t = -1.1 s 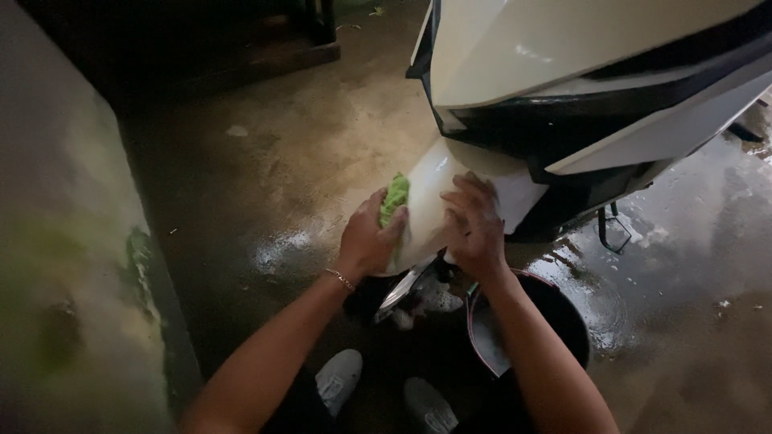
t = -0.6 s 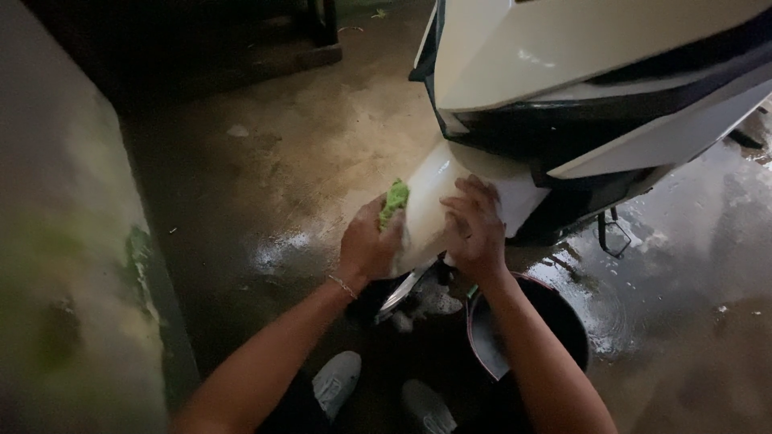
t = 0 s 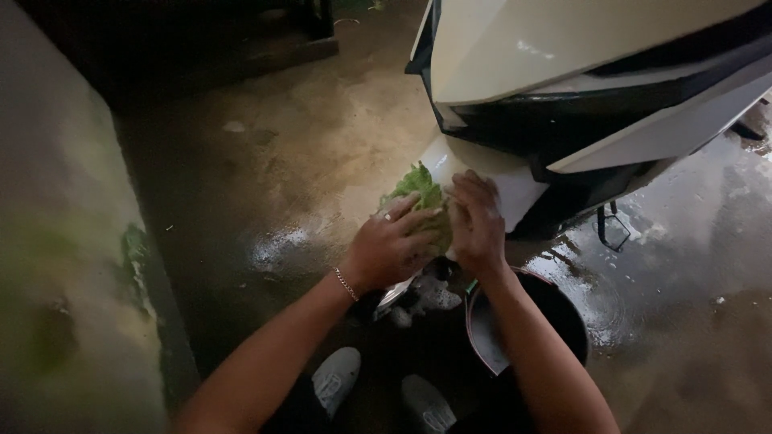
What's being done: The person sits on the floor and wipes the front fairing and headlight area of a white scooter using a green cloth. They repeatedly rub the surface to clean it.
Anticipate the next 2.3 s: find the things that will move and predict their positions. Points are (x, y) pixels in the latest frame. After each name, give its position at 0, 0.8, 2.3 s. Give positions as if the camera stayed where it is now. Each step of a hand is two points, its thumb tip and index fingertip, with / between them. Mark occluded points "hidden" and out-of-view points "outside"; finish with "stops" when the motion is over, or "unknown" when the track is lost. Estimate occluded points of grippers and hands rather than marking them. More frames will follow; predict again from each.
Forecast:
green cloth: (419, 195) (419, 219) (382, 203)
left hand: (434, 248)/(444, 233) (424, 228)/(409, 222) (393, 199)/(369, 187)
right hand: (451, 203)/(449, 188) (440, 211)/(436, 203) (439, 213)/(436, 203)

